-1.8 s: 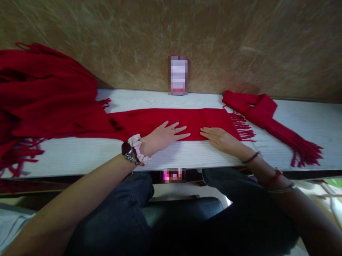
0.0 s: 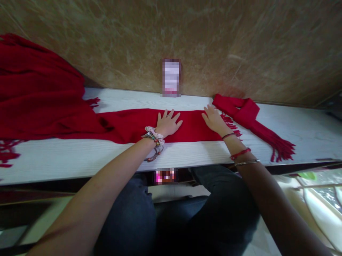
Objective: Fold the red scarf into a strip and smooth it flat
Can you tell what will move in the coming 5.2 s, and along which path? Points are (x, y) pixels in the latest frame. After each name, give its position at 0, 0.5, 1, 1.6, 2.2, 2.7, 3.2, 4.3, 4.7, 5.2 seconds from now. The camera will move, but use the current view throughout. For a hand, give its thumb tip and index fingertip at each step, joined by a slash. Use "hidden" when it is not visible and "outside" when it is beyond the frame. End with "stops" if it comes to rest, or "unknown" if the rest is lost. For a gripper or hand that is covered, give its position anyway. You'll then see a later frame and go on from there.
right hand: (201, 115)/(202, 109) (208, 121)/(208, 114) (191, 129)/(189, 119) (187, 125)/(186, 114) unknown

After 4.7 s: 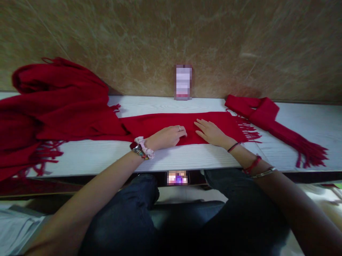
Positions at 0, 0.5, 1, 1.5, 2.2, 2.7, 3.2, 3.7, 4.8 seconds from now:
left hand: (178, 136)/(186, 138) (151, 133)/(153, 137) (160, 143)/(171, 138) (162, 137)/(163, 135) (157, 135)/(163, 135) (154, 136)/(159, 137) (147, 137)/(155, 136) (141, 142)/(152, 143) (121, 138)/(131, 140)
right hand: (196, 132)/(194, 123) (196, 132)/(194, 124) (187, 148)/(180, 142) (190, 138)/(187, 137) (187, 140)/(184, 136) (183, 138)/(183, 141) (182, 139)/(182, 142) (184, 144)/(177, 144) (185, 142)/(182, 143)

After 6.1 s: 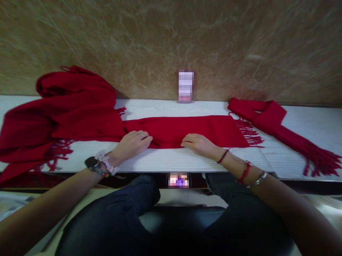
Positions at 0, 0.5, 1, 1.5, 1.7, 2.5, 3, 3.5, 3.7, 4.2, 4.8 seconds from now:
left hand: (147, 141)/(149, 142) (122, 142)/(128, 145) (147, 148)/(154, 142) (155, 147)/(166, 145) (158, 150)/(167, 145) (160, 157)/(166, 147) (160, 159)/(165, 147) (172, 133)/(170, 123) unknown
right hand: (184, 145)/(181, 147) (184, 146)/(181, 148) (183, 146)/(179, 146) (183, 143)/(179, 143) (173, 130)/(167, 130) (164, 125)/(159, 122) (172, 126)/(166, 121) (177, 142)/(176, 129) (178, 139)/(178, 126) (192, 128)/(194, 120) (195, 128)/(193, 119)

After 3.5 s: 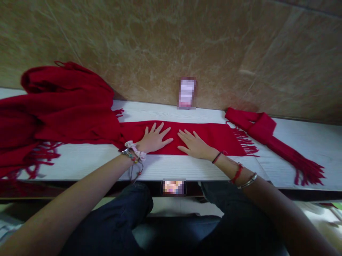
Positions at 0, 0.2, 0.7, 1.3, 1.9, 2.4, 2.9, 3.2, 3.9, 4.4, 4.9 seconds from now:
right hand: (177, 148)/(176, 134) (178, 145)/(178, 132) (192, 134)/(194, 126) (195, 134)/(193, 125) (213, 133)/(212, 125) (205, 145)/(200, 136) (215, 154)/(211, 154) (214, 152)/(211, 154) (214, 154)/(208, 153) (207, 148)/(206, 135) (201, 138)/(202, 126)

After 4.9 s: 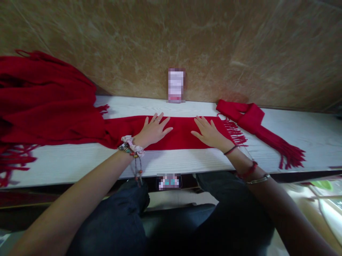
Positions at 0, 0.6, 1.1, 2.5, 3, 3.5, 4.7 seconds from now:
left hand: (171, 130)/(169, 120) (156, 127)/(153, 118) (128, 133)/(130, 124) unknown
right hand: (192, 132)/(193, 120) (188, 131)/(189, 120) (174, 137)/(172, 127) (174, 137)/(172, 127) (174, 137)/(172, 127) (175, 137)/(172, 128) (170, 141)/(169, 141)

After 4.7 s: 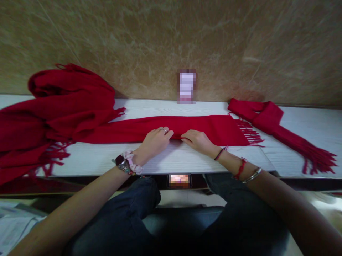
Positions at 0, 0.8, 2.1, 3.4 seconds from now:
red fringed scarf: (179, 129) (178, 131) (169, 135) (170, 135)
left hand: (168, 138)/(170, 137) (114, 143)/(123, 144) (132, 145)/(141, 144) (133, 149)/(143, 144)
right hand: (182, 140)/(180, 140) (182, 145)/(180, 145) (138, 122)/(138, 121) (140, 118)/(141, 117)

